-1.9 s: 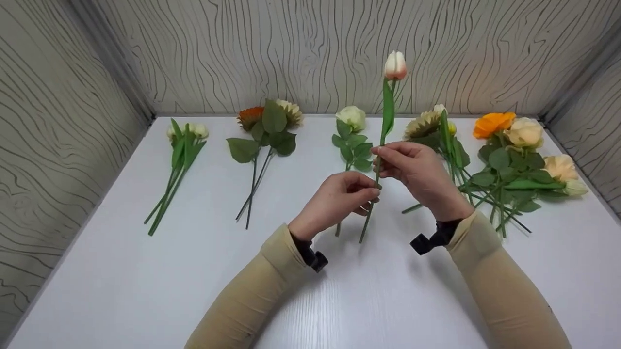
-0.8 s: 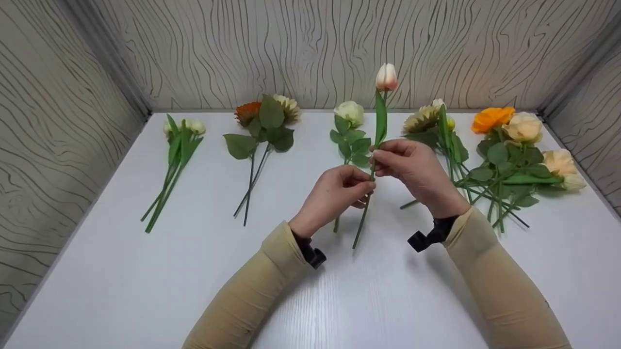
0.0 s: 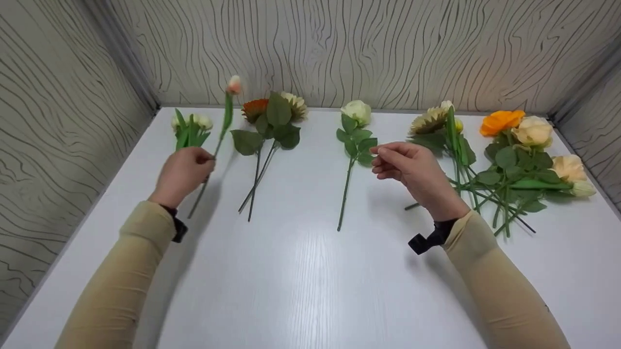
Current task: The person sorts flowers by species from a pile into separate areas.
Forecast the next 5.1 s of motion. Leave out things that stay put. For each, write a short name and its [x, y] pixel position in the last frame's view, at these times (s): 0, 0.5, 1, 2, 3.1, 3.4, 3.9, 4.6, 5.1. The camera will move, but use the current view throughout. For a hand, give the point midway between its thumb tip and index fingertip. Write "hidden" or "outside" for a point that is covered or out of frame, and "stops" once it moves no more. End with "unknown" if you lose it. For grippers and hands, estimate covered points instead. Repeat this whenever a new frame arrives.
pink tulip: [221, 139] [191, 153] [198, 151] [202, 143] stops
white tulip: [454, 145] [454, 145] [454, 145] [454, 145] [459, 150] [450, 136] [356, 154] [350, 146] [352, 142]
left hand: [224, 171] [180, 178] [179, 180] [238, 159] [417, 223] [399, 197] [366, 167] [359, 160] [357, 164]
right hand: [383, 161] [381, 162] [380, 164] [400, 166] [465, 180] [451, 167] [372, 194] [359, 217] [358, 212]

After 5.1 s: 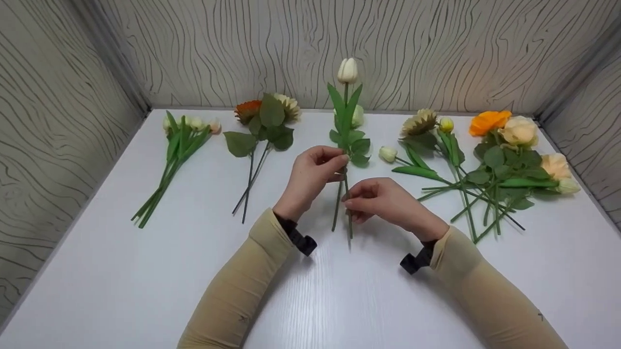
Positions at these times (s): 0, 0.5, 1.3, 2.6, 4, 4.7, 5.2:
white tulip: [345, 143] [209, 137] [188, 143] stops
yellow tulip: [455, 165] [455, 165] [455, 165] [456, 166] [360, 150] [354, 151] [352, 147]
left hand: [350, 164] [219, 153] [185, 173] [427, 223] [367, 158] [366, 164] [362, 161]
right hand: [352, 212] [357, 200] unknown

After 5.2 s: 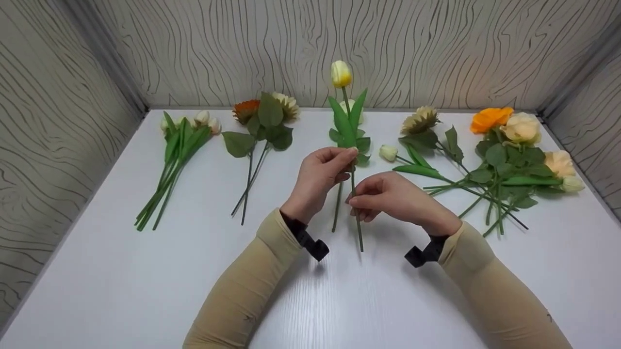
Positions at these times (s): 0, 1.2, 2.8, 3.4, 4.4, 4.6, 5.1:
yellow tulip: [351, 148] [175, 151] stops
peach rose: [511, 159] [511, 159] [512, 163] [509, 163] [387, 139] [387, 142] [384, 144]
left hand: [362, 162] [181, 163] [400, 237] [432, 257] [386, 202] stops
right hand: [357, 213] [369, 186] [515, 181] [512, 177] [393, 153] stops

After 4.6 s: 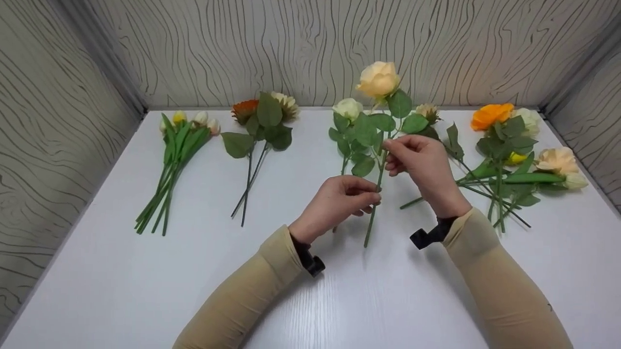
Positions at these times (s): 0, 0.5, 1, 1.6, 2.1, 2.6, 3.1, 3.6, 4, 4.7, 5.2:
peach rose: [386, 142] [383, 145] [379, 149] [337, 151] [347, 154] stops
orange rose: [498, 155] [498, 155] [498, 155] [498, 155] [498, 155] [498, 155] [498, 155] [503, 160] [508, 152] [408, 112] [406, 121]
left hand: [387, 203] [383, 203] [378, 203] [338, 190] [351, 196] [354, 186] [432, 236] [442, 249] [433, 232] [396, 194] [397, 198]
right hand: [391, 154] [390, 155] [387, 156] [389, 153] [388, 155] [408, 155] [504, 175] [506, 186] [506, 173] [403, 147] [404, 148]

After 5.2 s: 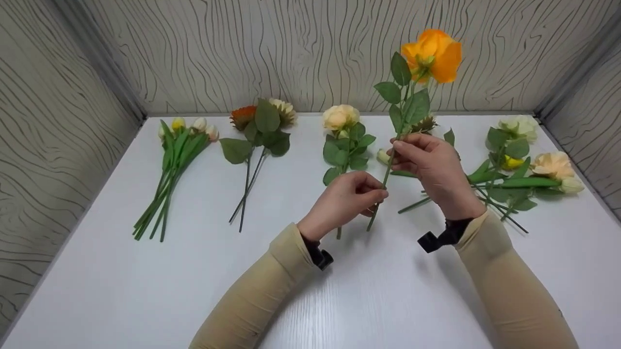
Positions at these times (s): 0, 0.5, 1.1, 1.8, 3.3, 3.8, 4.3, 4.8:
orange rose: [401, 128] [395, 132] [353, 138] [329, 159] stops
cream sunflower: [449, 143] [449, 143] [449, 143] [449, 143] [449, 143] [453, 153] [382, 117] [352, 115]
left hand: [394, 203] [391, 200] [352, 188] [329, 196] [450, 248] [440, 231] [382, 168] [367, 158]
right hand: [401, 153] [395, 158] [394, 154] [396, 156] [484, 200] [486, 192] [407, 176] [369, 195]

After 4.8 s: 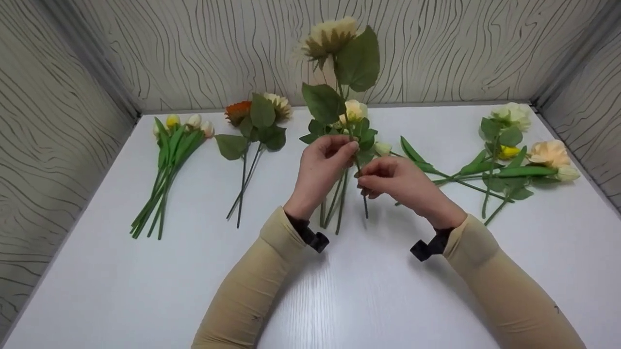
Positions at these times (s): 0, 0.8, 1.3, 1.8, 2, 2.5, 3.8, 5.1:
cream sunflower: [344, 109] [316, 105] [255, 132] [254, 138] stops
greenish-white rose: [495, 150] [495, 150] [495, 150] [495, 150] [495, 150] [495, 150] [498, 133] [338, 125]
left hand: [362, 151] [327, 150] [267, 161] [264, 165] [263, 157] [340, 171] [429, 216] [347, 150]
right hand: [365, 188] [364, 187] [365, 188] [365, 188] [367, 186] [421, 172] [492, 164] [355, 201]

